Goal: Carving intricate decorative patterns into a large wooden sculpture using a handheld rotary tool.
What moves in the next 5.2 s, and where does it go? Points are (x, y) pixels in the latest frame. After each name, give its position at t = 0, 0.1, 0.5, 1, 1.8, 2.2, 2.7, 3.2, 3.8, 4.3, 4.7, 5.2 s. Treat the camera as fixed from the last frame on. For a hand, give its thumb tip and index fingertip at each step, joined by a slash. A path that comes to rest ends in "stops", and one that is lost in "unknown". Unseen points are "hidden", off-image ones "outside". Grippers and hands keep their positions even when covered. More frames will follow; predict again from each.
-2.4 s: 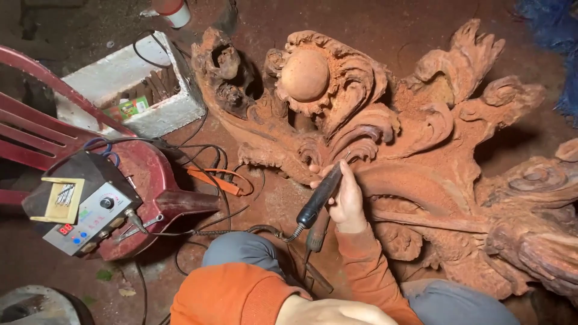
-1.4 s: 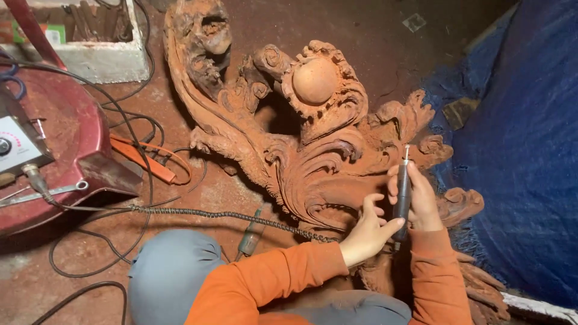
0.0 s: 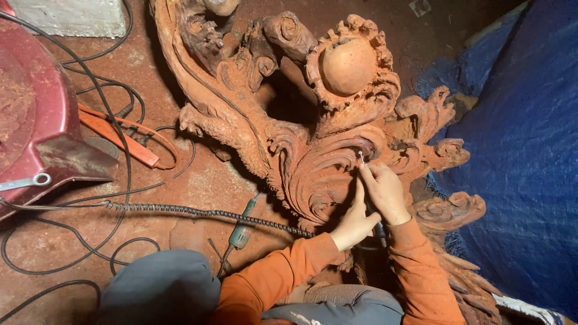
black rotary carving handpiece: (371, 203) (370, 204) (360, 196) (357, 196) stops
left hand: (380, 215)/(358, 178) (377, 214)/(357, 178) (367, 209)/(352, 177) (364, 206)/(350, 175) stops
right hand: (360, 165)/(363, 181) (359, 165)/(362, 182) (356, 163)/(359, 179) (354, 162)/(356, 179) stops

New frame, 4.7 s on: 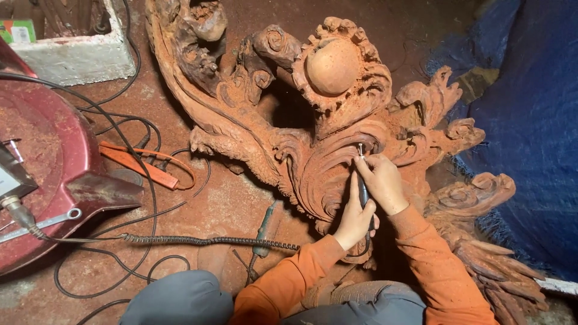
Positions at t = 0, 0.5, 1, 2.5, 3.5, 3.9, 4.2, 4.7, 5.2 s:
right hand: (354, 159)/(361, 175) (357, 160)/(364, 176) (369, 161)/(370, 179) (359, 162)/(365, 181) (356, 161)/(362, 178) (359, 160)/(361, 180) (359, 159)/(360, 179) (360, 152)/(360, 170) (356, 151)/(358, 173)

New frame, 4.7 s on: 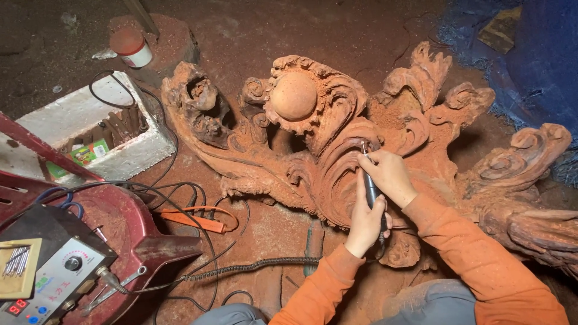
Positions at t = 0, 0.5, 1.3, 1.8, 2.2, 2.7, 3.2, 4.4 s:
black rotary carving handpiece: (370, 188) (369, 186) (362, 189) (356, 190) (353, 194) (350, 202) (351, 195) (329, 155)
left hand: (381, 198)/(357, 171) (379, 195)/(356, 167) (370, 196)/(350, 174) (363, 194)/(343, 174) (360, 197)/(338, 180) (352, 202)/(332, 189) (358, 197)/(338, 181) (333, 165)/(336, 145)
right hand: (356, 156)/(366, 172) (354, 155)/(366, 175) (351, 163)/(359, 178) (343, 161)/(352, 176) (338, 168)/(346, 180) (332, 182)/(343, 192) (336, 171)/(345, 181) (343, 144)/(336, 147)

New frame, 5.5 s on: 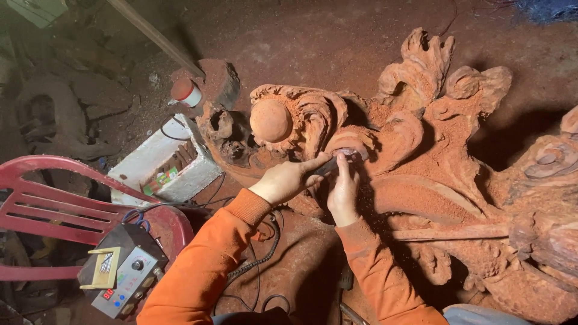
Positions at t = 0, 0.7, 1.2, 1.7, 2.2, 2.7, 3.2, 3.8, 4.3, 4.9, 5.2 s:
black rotary carving handpiece: (323, 166) (313, 171) (310, 172) (307, 178) (310, 180) (328, 176) (353, 184) (355, 188) (355, 190) stops
left hand: (322, 177)/(327, 155) (311, 180)/(315, 159) (308, 182)/(312, 162) (306, 188)/(310, 166) (313, 188)/(316, 164) (329, 187)/(330, 166) (352, 207)/(345, 172) (357, 208)/(346, 176) (357, 211)/(346, 176) (366, 212)/(348, 179) (367, 212)/(348, 180)
right hand: (341, 154)/(337, 155) (323, 151)/(321, 154) (320, 153)/(317, 158) (314, 158)/(310, 167) (318, 158)/(314, 166) (339, 156)/(335, 162) (358, 157)/(349, 160) (355, 157)/(353, 167) (357, 157)/(354, 169) (337, 159)/(335, 170) (342, 163)/(339, 172)

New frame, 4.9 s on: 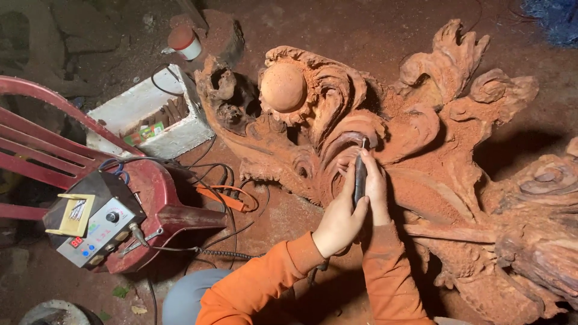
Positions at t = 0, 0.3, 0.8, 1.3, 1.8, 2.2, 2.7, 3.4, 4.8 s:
black rotary carving handpiece: (359, 180) (358, 180) (360, 176) (363, 179) (355, 187) (352, 185) (349, 186) (350, 187) (324, 152)
left hand: (367, 199)/(354, 164) (367, 199)/(352, 165) (360, 197)/(348, 159) (353, 207)/(350, 163) (359, 206)/(355, 171) (357, 198)/(349, 166) (349, 201)/(342, 172) (351, 200)/(343, 171) (341, 158)/(350, 145)
right hand: (346, 141)/(342, 153) (349, 147)/(344, 155) (365, 149)/(354, 160) (375, 146)/(354, 156) (363, 160)/(358, 167) (344, 150)/(339, 161) (343, 151)/(335, 163) (345, 152)/(338, 166) (342, 150)/(329, 156)

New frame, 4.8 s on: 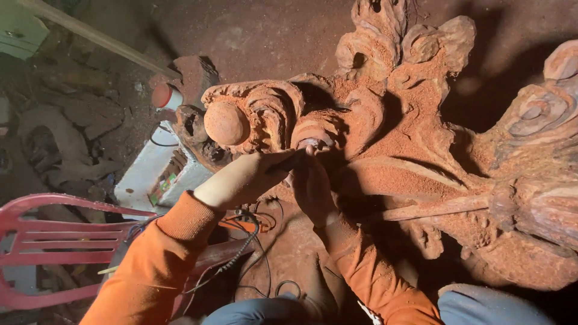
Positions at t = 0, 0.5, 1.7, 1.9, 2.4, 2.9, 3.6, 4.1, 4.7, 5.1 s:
black rotary carving handpiece: (284, 164) (288, 156) (283, 157) (282, 159) (279, 160) (278, 192) (302, 178) (300, 176) (299, 177) (282, 172)
left hand: (291, 170)/(302, 151) (290, 158)/(303, 141) (284, 158)/(298, 140) (285, 165)/(296, 146) (273, 172)/(282, 145) (281, 208)/(279, 178) (304, 188)/(297, 163) (302, 188)/(292, 164) (306, 188)/(297, 164) (281, 181)/(284, 158)
right hand: (310, 152)/(299, 163) (310, 137)/(297, 145) (309, 143)/(293, 137) (306, 142)/(288, 139) (305, 144)/(289, 143) (274, 163)/(273, 175) (292, 151)/(296, 162) (295, 150)/(302, 161) (290, 149)/(297, 164) (286, 149)/(283, 157)

